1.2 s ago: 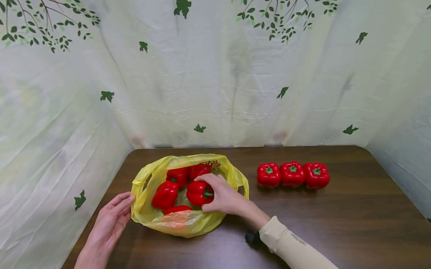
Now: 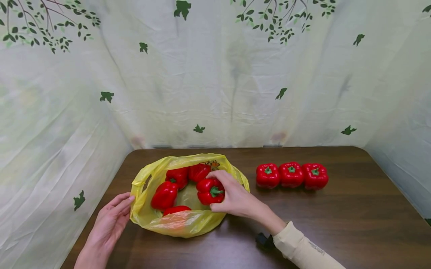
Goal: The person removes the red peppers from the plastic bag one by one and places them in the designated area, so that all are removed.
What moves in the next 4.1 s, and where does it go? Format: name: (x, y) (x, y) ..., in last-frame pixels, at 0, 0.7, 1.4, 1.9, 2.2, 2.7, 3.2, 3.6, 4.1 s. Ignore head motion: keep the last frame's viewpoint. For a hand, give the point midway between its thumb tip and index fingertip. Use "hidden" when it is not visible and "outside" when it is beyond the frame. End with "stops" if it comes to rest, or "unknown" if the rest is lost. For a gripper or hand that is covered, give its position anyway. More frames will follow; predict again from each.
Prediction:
red bell pepper: (210, 191) (222, 190) (236, 185) (258, 177) (275, 172) (300, 171) (328, 170) (348, 170) (348, 178)
right hand: (202, 191) (215, 189) (229, 184) (250, 178) (268, 172) (296, 169) (323, 168) (341, 168) (340, 173)

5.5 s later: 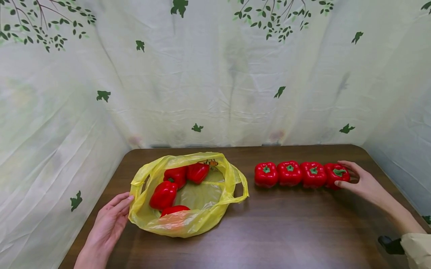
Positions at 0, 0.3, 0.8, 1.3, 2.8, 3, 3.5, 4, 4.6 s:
right hand: (330, 171) (332, 170) (332, 162) (301, 162) (211, 188) (201, 190) (183, 197) (178, 207) (171, 214)

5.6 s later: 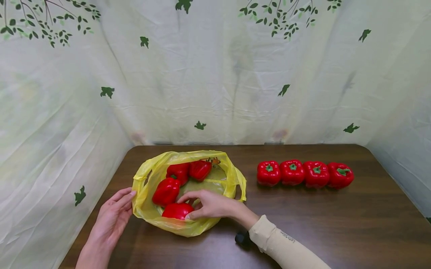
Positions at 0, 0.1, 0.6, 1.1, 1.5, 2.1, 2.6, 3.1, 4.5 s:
red bell pepper: (178, 213) (180, 212) (194, 198) (199, 196) (199, 197) (201, 195) (203, 188) (202, 200) (191, 199)
right hand: (176, 211) (178, 210) (192, 197) (196, 192) (194, 195) (194, 190) (198, 183) (205, 184) (185, 196)

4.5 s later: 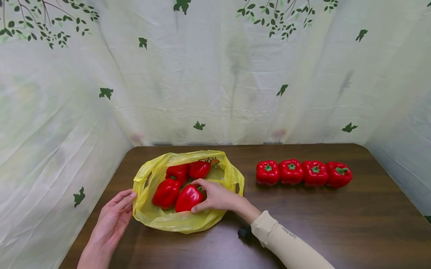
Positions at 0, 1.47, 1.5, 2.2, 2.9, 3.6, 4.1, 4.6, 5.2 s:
red bell pepper: (190, 200) (201, 199) (202, 198) (213, 192) (243, 195) (269, 201) (274, 200) (271, 196) (271, 196)
right hand: (184, 197) (196, 197) (196, 196) (208, 186) (236, 191) (260, 199) (265, 198) stops

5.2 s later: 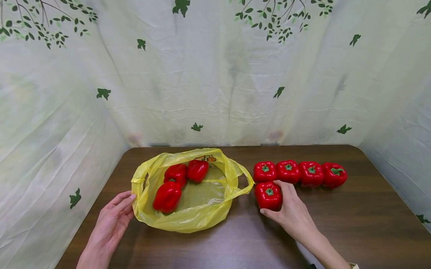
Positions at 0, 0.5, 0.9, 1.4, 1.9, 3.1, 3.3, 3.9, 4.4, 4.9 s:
red bell pepper: (167, 197) (167, 197) (167, 197) (167, 197) (167, 197) (166, 198) (166, 200) (170, 199) (173, 195) (182, 191)
right hand: (261, 196) (261, 194) (255, 191) (219, 194) (185, 191) (160, 192) (158, 196) (166, 197) (170, 192) (177, 188)

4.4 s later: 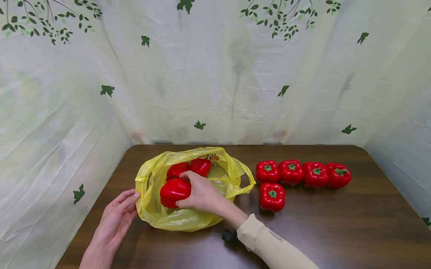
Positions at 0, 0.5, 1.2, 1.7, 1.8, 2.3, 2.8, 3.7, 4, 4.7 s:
red bell pepper: (176, 193) (184, 189) (199, 190) (215, 195) (219, 197) (240, 201) (267, 199) (308, 199) (307, 201) (299, 196)
right hand: (172, 189) (180, 186) (197, 189) (212, 194) (215, 195) (234, 200) (260, 197) (302, 199) (301, 200) (294, 196)

